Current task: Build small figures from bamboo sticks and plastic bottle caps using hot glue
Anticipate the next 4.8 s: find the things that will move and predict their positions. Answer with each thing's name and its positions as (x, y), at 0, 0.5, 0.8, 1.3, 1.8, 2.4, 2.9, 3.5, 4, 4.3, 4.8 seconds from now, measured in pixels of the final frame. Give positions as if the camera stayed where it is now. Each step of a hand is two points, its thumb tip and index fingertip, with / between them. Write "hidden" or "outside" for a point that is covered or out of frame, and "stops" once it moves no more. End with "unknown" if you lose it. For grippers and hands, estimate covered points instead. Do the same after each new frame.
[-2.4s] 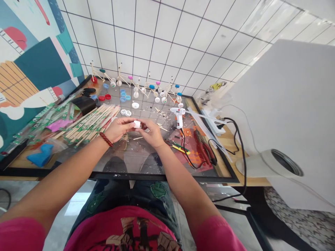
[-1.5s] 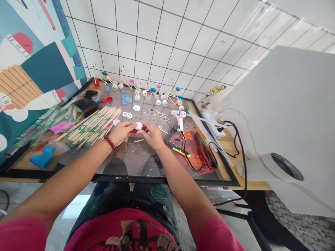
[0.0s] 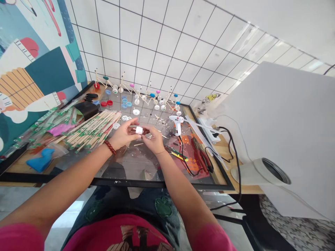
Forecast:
white bottle cap assembly: (139, 130) (139, 131) (134, 127) (132, 135) (132, 135) (133, 126) (135, 128) (141, 129) (141, 130) (143, 132) (143, 132)
short bamboo stick: (138, 144) (138, 144) (138, 144) (138, 144) (138, 144) (138, 139) (144, 137) (145, 134) (143, 136) hidden hidden
left hand: (142, 137)/(139, 122) (143, 131)/(140, 127) (140, 133)/(137, 125) (124, 115)/(121, 114) (123, 113)/(123, 119) (135, 127)/(134, 126) (136, 127)/(136, 125) (141, 129)/(135, 129) (141, 129)/(136, 130) (142, 134)/(138, 132) (137, 134)/(137, 138)
right hand: (139, 135)/(138, 128) (138, 135)/(137, 128) (139, 133)/(138, 127) (146, 125)/(146, 128) (154, 123)/(152, 122) (141, 141)/(141, 142) (139, 139)/(141, 127) (142, 135)/(140, 135) (144, 135)/(142, 131) (146, 134)/(143, 133) (146, 134)/(142, 134)

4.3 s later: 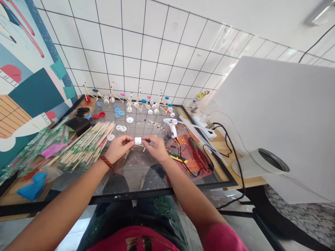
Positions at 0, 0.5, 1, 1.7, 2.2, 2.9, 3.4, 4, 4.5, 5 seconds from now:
white bottle cap assembly: (138, 141) (138, 141) (138, 145) (137, 144) (132, 138) (132, 147) (133, 148) (130, 153) (130, 152) (137, 147)
short bamboo stick: hidden hidden hidden hidden (137, 142) (141, 146) (140, 150) hidden hidden hidden
left hand: (138, 142)/(133, 141) (133, 143)/(134, 147) (132, 146)/(132, 151) (132, 146)/(132, 151) (135, 142)/(133, 135) (129, 150)/(135, 134) (132, 155)/(136, 135) (127, 154)/(134, 139) (129, 159)/(136, 144) (137, 152)/(140, 146)
right hand: (142, 141)/(139, 141) (142, 142)/(139, 142) (142, 143)/(139, 144) (141, 143)/(138, 145) (136, 144)/(137, 142) (140, 148)/(134, 141) (138, 152)/(133, 146) (136, 156)/(132, 145) (136, 156)/(134, 152) (141, 144)/(137, 146)

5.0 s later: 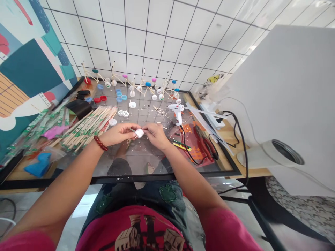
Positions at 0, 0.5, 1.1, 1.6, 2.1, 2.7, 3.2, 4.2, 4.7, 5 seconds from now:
left hand: (139, 137)/(142, 132) (142, 138)/(138, 133) (140, 136)/(139, 134) (140, 138)/(138, 136) (139, 129)/(135, 126) (142, 134)/(139, 131) (144, 136)/(139, 133) (143, 137)/(139, 134) (140, 129)/(135, 127) (140, 130)/(134, 124)
right hand: (143, 131)/(139, 132) (140, 132)/(138, 132) (139, 135)/(137, 136) (139, 136)/(137, 138) (138, 134)/(138, 125) (138, 133)/(137, 129) (138, 136)/(138, 132) (139, 136)/(138, 134) (141, 134)/(139, 125) (138, 138)/(138, 124)

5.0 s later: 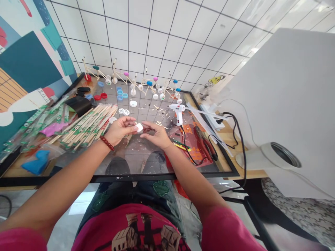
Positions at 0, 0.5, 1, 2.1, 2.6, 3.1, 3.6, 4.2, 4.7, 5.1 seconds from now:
white bottle cap assembly: (139, 128) (139, 128) (141, 129) (139, 130) (139, 129) (135, 124) (132, 127) stops
left hand: (141, 129)/(135, 123) (142, 134)/(140, 126) (143, 131)/(141, 128) (141, 133)/(140, 129) (141, 127)/(139, 127) (140, 129)/(136, 122) (121, 110)/(123, 113) (134, 130)/(134, 119) (133, 130)/(134, 123) (133, 134)/(135, 123)
right hand: (139, 137)/(138, 123) (139, 133)/(140, 126) (140, 133)/(137, 126) (138, 133)/(135, 130) (138, 134)/(136, 125) (142, 129)/(142, 119) (152, 119)/(148, 120) (149, 124)/(148, 125) (146, 129)/(144, 130) (141, 132)/(139, 132)

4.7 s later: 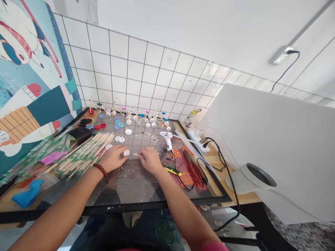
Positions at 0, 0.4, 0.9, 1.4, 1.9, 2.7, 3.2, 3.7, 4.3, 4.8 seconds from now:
white bottle cap assembly: (126, 153) (126, 152) (127, 153) (128, 154) (128, 150) (133, 153) (131, 152) (130, 153) (126, 149) (125, 150)
short bamboo stick: (137, 154) (133, 155) (134, 155) (138, 151) (141, 150) (139, 147) (138, 148) (136, 148) (130, 143) (129, 143)
short bamboo stick: (147, 160) (147, 160) (147, 160) (147, 160) (147, 160) (147, 160) (147, 160) (147, 160) (147, 160) (134, 158)
left hand: (127, 156)/(129, 149) (128, 159)/(130, 149) (122, 158)/(130, 149) (128, 159)/(131, 151) (130, 150)/(130, 146) (135, 154)/(134, 149) (131, 150)/(134, 148) (131, 150)/(134, 149) (129, 143)/(127, 145) (127, 145)/(127, 145)
right hand: (139, 154)/(138, 155) (135, 157)/(133, 157) (136, 157)/(134, 154) (139, 153)/(136, 152) (139, 150)/(136, 150) (136, 148)/(139, 149) (136, 149)/(137, 150) (135, 149)/(135, 150) (148, 146)/(147, 145) (138, 158)/(135, 160)

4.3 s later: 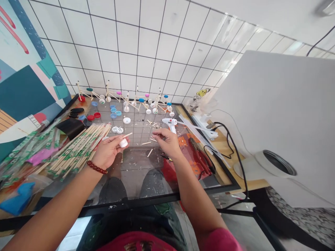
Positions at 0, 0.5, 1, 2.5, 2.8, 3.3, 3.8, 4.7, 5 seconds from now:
short bamboo stick: (128, 135) (127, 136) (132, 140) (144, 143) (146, 144) (146, 144) (145, 146) (135, 142) (135, 142)
short bamboo stick: (150, 152) (134, 151) (135, 149) (139, 155) stops
left hand: (127, 136)/(125, 137) (125, 138)/(125, 138) (129, 141)/(129, 141) (126, 134)/(127, 140) (121, 137)/(123, 133) (126, 139)/(124, 136) (130, 143)/(129, 138) (122, 137)/(120, 133) (133, 144)/(133, 140)
right hand: (149, 137)/(148, 135) (139, 150)/(135, 153) (132, 151)/(132, 143) (147, 145)/(143, 146) (157, 137)/(152, 137) (150, 142)/(148, 143) (147, 141)/(144, 141) (138, 144)/(135, 143) (137, 143)/(134, 143)

